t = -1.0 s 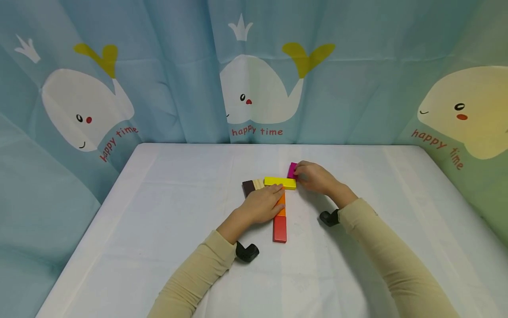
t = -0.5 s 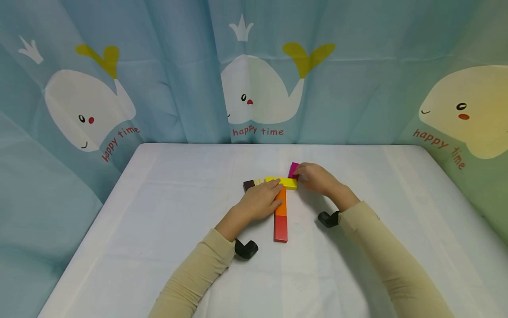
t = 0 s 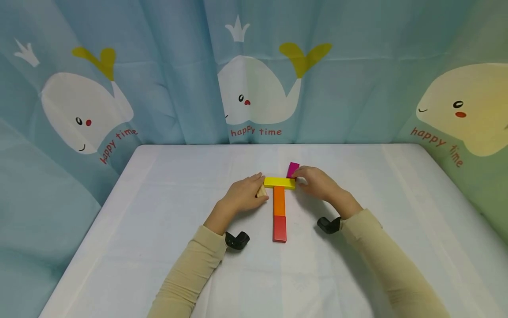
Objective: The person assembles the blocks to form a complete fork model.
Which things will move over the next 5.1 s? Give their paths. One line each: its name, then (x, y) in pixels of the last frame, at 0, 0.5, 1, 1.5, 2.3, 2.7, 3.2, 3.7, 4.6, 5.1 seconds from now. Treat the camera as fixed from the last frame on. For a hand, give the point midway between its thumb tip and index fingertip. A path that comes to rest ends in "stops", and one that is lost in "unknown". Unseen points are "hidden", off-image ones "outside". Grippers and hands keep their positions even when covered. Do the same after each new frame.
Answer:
natural wood block: (260, 189) (261, 189) (261, 189) (261, 189) (261, 188) (259, 186) (258, 183) (257, 182) (258, 178) (258, 174)
left hand: (276, 187) (274, 189) (274, 188) (275, 189) (272, 190) (269, 190) (269, 187) (267, 186) (265, 182) (265, 177)
right hand: (304, 183) (290, 195) (287, 197) stops

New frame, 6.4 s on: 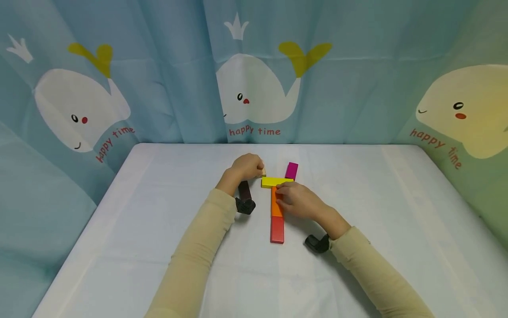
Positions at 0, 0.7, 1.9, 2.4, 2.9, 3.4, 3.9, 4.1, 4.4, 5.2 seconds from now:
natural wood block: (262, 170) (267, 169) (276, 169) stops
left hand: (269, 174) (277, 172) (285, 174) (285, 174) (286, 174) (290, 171) (291, 171) (291, 172) (292, 172) (287, 170)

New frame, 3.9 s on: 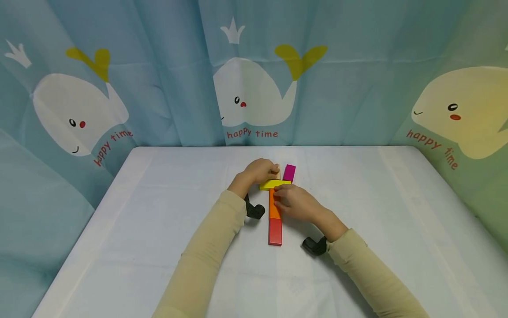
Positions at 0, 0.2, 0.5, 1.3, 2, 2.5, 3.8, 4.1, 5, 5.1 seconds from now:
left hand: (289, 173) (289, 174) (289, 174) (284, 172) (266, 178) (255, 189) stops

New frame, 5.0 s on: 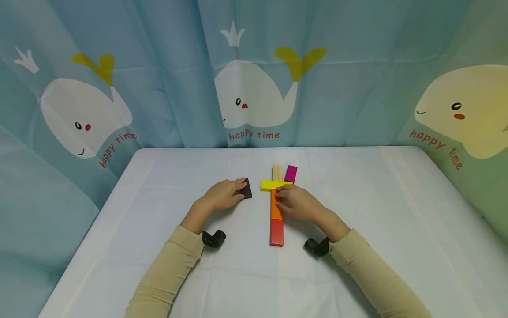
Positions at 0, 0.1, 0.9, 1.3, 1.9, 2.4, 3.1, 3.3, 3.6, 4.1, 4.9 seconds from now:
dark brown block: hidden hidden (247, 186) (247, 184) (249, 181) (251, 179) (254, 176) hidden hidden hidden (260, 173)

